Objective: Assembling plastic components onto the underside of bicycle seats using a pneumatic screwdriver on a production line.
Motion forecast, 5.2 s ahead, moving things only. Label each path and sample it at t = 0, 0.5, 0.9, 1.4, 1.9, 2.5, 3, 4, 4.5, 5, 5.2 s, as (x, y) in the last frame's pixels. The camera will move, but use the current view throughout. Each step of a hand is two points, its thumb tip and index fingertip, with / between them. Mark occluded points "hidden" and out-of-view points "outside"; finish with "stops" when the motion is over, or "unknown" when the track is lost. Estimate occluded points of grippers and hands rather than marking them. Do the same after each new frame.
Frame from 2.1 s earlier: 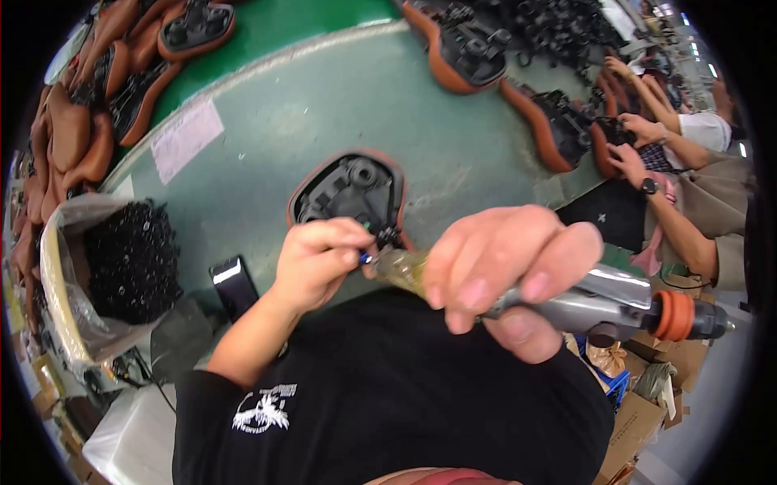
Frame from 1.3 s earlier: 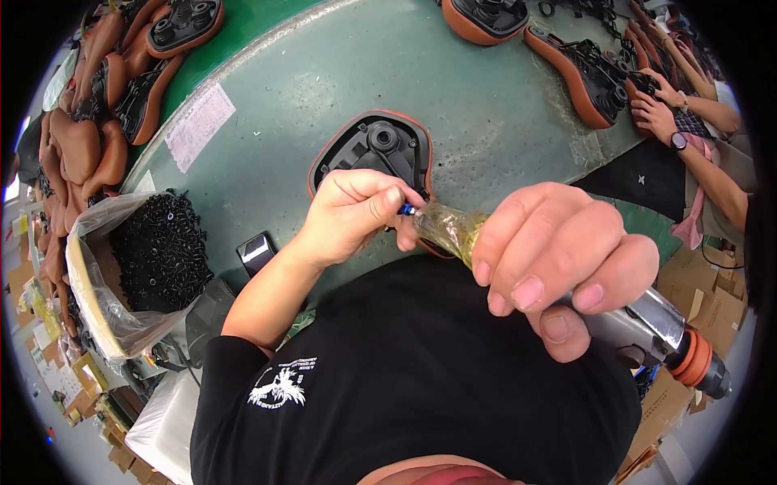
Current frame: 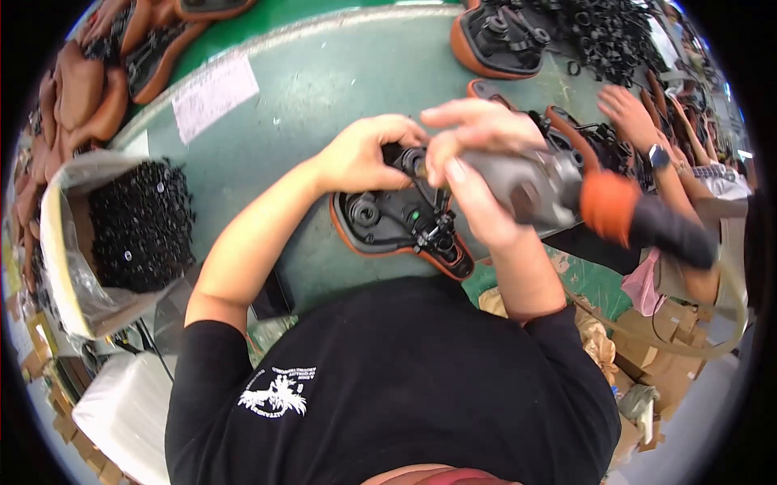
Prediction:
pneumatic screwdriver: (534, 188) (530, 165) (499, 142) (501, 227) (552, 305) (552, 304) (491, 251) (522, 282) (572, 310) (598, 321) (592, 328)
brown bicycle seat: (398, 212) outside stops
brown bicycle seat: (504, 107) (504, 107) (536, 157) (400, 185) (400, 185) (403, 184) (408, 180) stops
small black screw: hidden hidden hidden (206, 168) (390, 236) (404, 219) (337, 191) hidden hidden hidden hidden
small black screw: hidden hidden hidden hidden hidden hidden hidden hidden (385, 212) (439, 237) (445, 227)
left hand: (404, 181)/(413, 151) (294, 18)/outside (172, 192)/(165, 188) (198, 171)/(201, 168) (379, 235)/(399, 220) (386, 170)/(360, 120) (393, 174)/(381, 152) (196, 186)/(186, 190) (358, 211)/(371, 196) (431, 245)/(454, 233) (443, 239)/(462, 238)
right hand: (446, 163)/(461, 132) (492, 153)/(506, 143) (471, 133)/(480, 123) (469, 258)/(468, 234) (552, 326)/(586, 288) (537, 307)/(581, 285) (413, 220)/(434, 184) (527, 289)/(566, 263) (584, 352)/(625, 333) (583, 349)/(618, 332) (579, 368)/(617, 351)

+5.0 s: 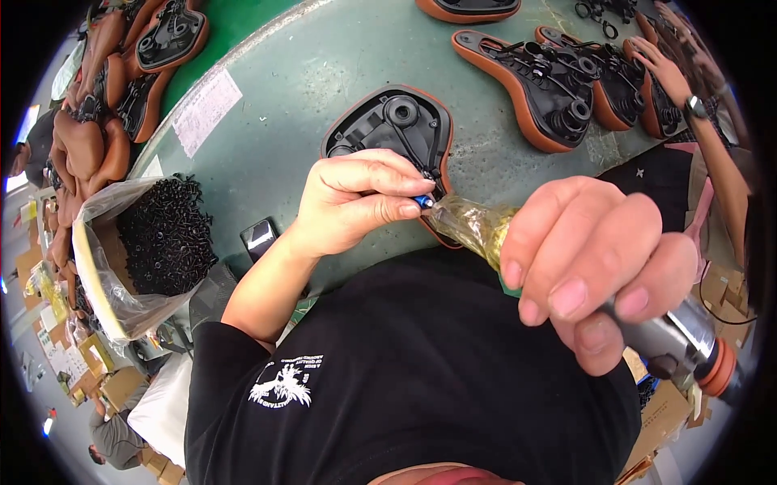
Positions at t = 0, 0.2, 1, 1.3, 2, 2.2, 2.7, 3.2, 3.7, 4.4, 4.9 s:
pneumatic screwdriver: (595, 291) (585, 304) (564, 183) (506, 159) (483, 59) (477, 95) (631, 238) (546, 111) (467, 125) (463, 317) (495, 315)
brown bicycle seat: (395, 139) (395, 139) (395, 166) (395, 171) (404, 167) (398, 177) (326, 130) outside outside hidden hidden
brown bicycle seat: (537, 87) (537, 87) (537, 87) (537, 87) (537, 87) (537, 87) (537, 87) (537, 87) (424, 81) (346, 174) (346, 174)
small black screw: (413, 200) (409, 187) (384, 101) hidden hidden hidden hidden hidden hidden hidden hidden
small black screw: hidden hidden hidden hidden hidden hidden hidden hidden hidden (339, 238) (365, 244)
left hand: (407, 210)/(427, 193) (406, 200)/(430, 196) (400, 136)/(419, 105) (410, 134)/(404, 105) (415, 127)/(421, 95) (404, 140)/(417, 112) (307, 103)/(314, 67) (185, 167)/(174, 167) (193, 199)/(190, 198) (328, 248)/(338, 228) (372, 251)/(374, 219)
right hand: (575, 335)/(625, 311) (568, 364)/(624, 342) (490, 153)/(519, 105) (419, 128)/(422, 97) (396, 80)/(398, 54) (400, 94)/(394, 58) (593, 228)/(641, 185) (509, 93)/(520, 87) (433, 146)/(432, 130) (475, 360)/(502, 326) (496, 382)/(503, 328)

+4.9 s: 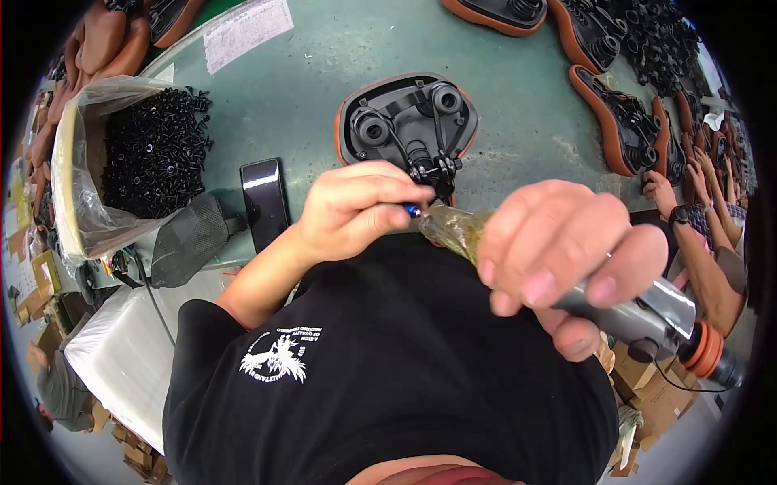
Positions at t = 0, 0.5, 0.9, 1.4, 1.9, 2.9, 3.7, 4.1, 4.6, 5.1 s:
pneumatic screwdriver: (583, 291) (603, 258) (583, 235) (447, 170) (391, 156) (390, 125) (595, 235) (605, 285) (617, 301) (566, 223)
brown bicycle seat: (408, 131) (417, 142) (414, 144) (409, 145) (411, 152) (413, 152) (419, 148) (419, 148) (419, 162) (416, 175)
small black screw: (403, 209) (436, 169) (403, 151) hidden hidden hidden hidden hidden hidden hidden
left hand: (409, 218)/(421, 187) (385, 133)/(365, 107) (386, 152)/(364, 87) (384, 137)/(361, 104) (391, 139)/(366, 111) (388, 135)/(368, 109) (209, 107)/(206, 105) (415, 193)/(431, 174) (423, 134)/(449, 85) (433, 143)/(449, 121)
right hand: (561, 357)/(600, 298) (596, 274)/(637, 242) (569, 225)/(618, 185) (401, 145)/(437, 92) (368, 141)/(373, 86) (334, 121)/(338, 99) (595, 253)/(637, 209) (601, 325)/(653, 306) (581, 277)/(650, 266) (492, 166)/(526, 140)

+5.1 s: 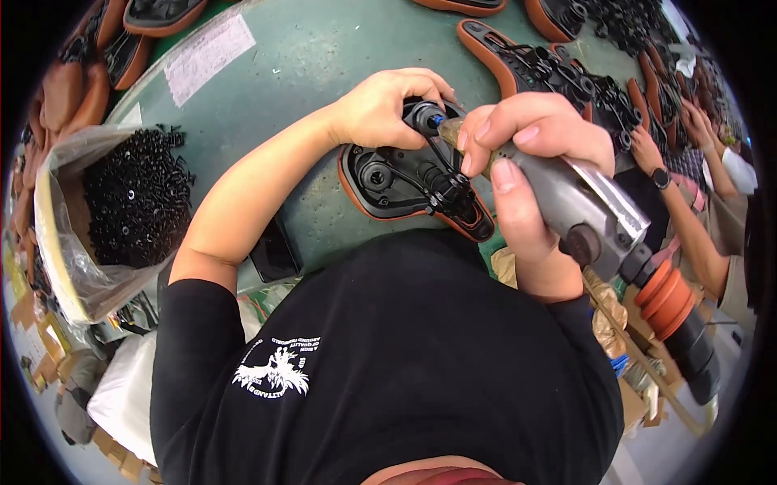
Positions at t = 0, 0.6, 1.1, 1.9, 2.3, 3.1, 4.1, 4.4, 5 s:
pneumatic screwdriver: (577, 212) (536, 117) (641, 226) (508, 95) (546, 173) (622, 243) (610, 261) (635, 252) (595, 198)
brown bicycle seat: (407, 172) (414, 175) (325, 93) hidden hidden hidden hidden hidden hidden
brown bicycle seat: (522, 67) (522, 67) (522, 67) (535, 86) (409, 115) (409, 115) (409, 115) (413, 127) (420, 148)
small black screw: hidden hidden hidden hidden hidden (411, 177) (441, 158) (460, 147) (384, 138)
left hand: (419, 139)/(432, 114) (426, 138)/(425, 110) (298, 66)/(302, 27) (177, 165)/(170, 168) (183, 159)/(176, 158) (407, 179)/(436, 154) (433, 180)/(461, 176) (384, 107)/(394, 60) (395, 125)/(389, 89)
right hand: (495, 164)/(529, 136) (442, 104)/(460, 79) (598, 191)/(627, 163) (473, 96)/(479, 83) (505, 197)/(507, 175) (618, 274)/(661, 229) (603, 326)/(645, 279) (614, 254)/(699, 194) (575, 155)/(606, 81)

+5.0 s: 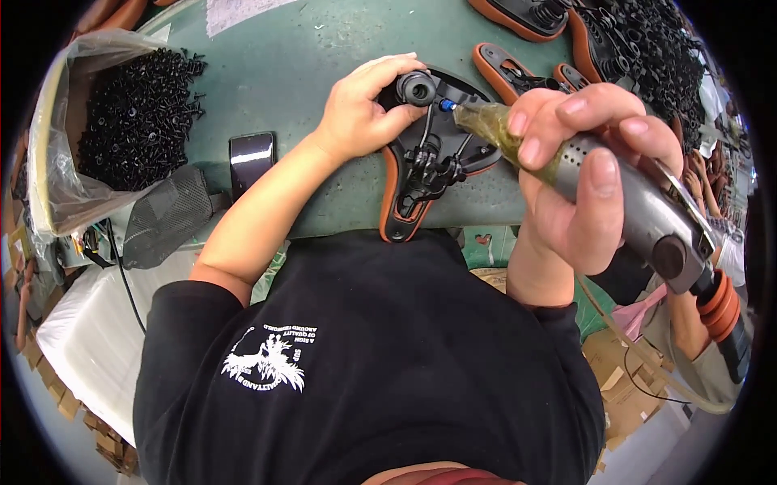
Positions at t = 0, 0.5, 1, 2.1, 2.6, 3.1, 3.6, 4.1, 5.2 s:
pneumatic screwdriver: (619, 206) (570, 205) (573, 193) (599, 258) (624, 290) (626, 315) (636, 272) (580, 197) (541, 156)
brown bicycle seat: (435, 139) (449, 149) (439, 149) (439, 148) (439, 148) (439, 148) (430, 161) (426, 173) hidden
small black screw: (435, 102) (394, 118) hidden hidden hidden hidden hidden hidden hidden
small black screw: hidden hidden hidden hidden (449, 162) (469, 199) (549, 145) hidden hidden
left hand: (417, 111)/(422, 75) (443, 147)/(411, 92) (425, 130)/(414, 106) (198, 98)/(185, 105) (430, 165)/(455, 145) (465, 205)/(488, 195) (440, 123)/(482, 86) (453, 141)/(460, 120) (184, 97)/(171, 94)
right hand: (605, 168)/(650, 108) (565, 183)/(619, 125) (486, 146)/(525, 104) (605, 281)/(641, 249) (628, 338)/(670, 311) (609, 334)/(652, 317) (599, 233)/(644, 214) (503, 134)/(528, 128) (513, 136)/(524, 127)

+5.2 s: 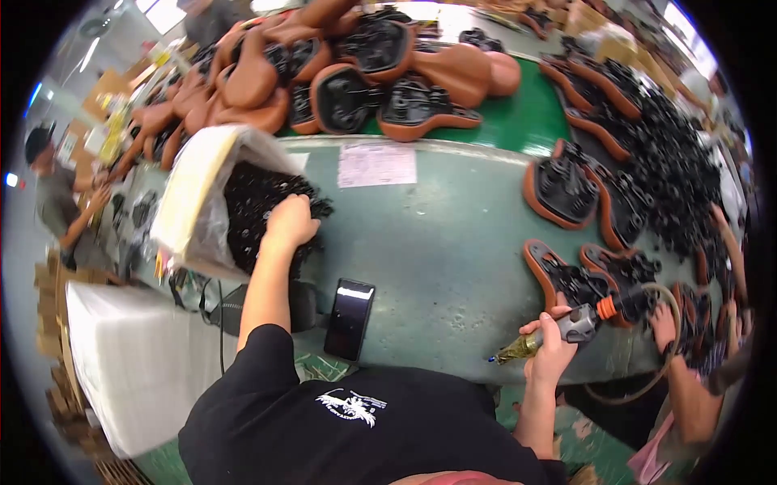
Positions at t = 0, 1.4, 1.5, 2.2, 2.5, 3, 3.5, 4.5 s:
pneumatic screwdriver: (565, 330) (594, 388) (594, 393) (585, 366) (583, 363) (552, 347) (509, 317) (579, 394)
brown bicycle seat: (568, 281) (568, 281) (568, 281) (483, 305) (481, 303) (477, 304) (469, 316) (480, 314)
left hand: (312, 223)/(302, 214) (461, 335)/(470, 327) (460, 335)/(469, 334) (462, 297)/(472, 258) (465, 302)/(463, 264) (466, 290)/(459, 272) (476, 293)/(467, 272) (328, 243)/(332, 232)
right hand: (545, 316)/(555, 308) (541, 375)/(575, 362) (538, 385)/(573, 368) (564, 362)/(596, 312) (561, 354)/(588, 307) (509, 326)/(527, 299) (457, 291)/(462, 288) (568, 417)/(599, 401)

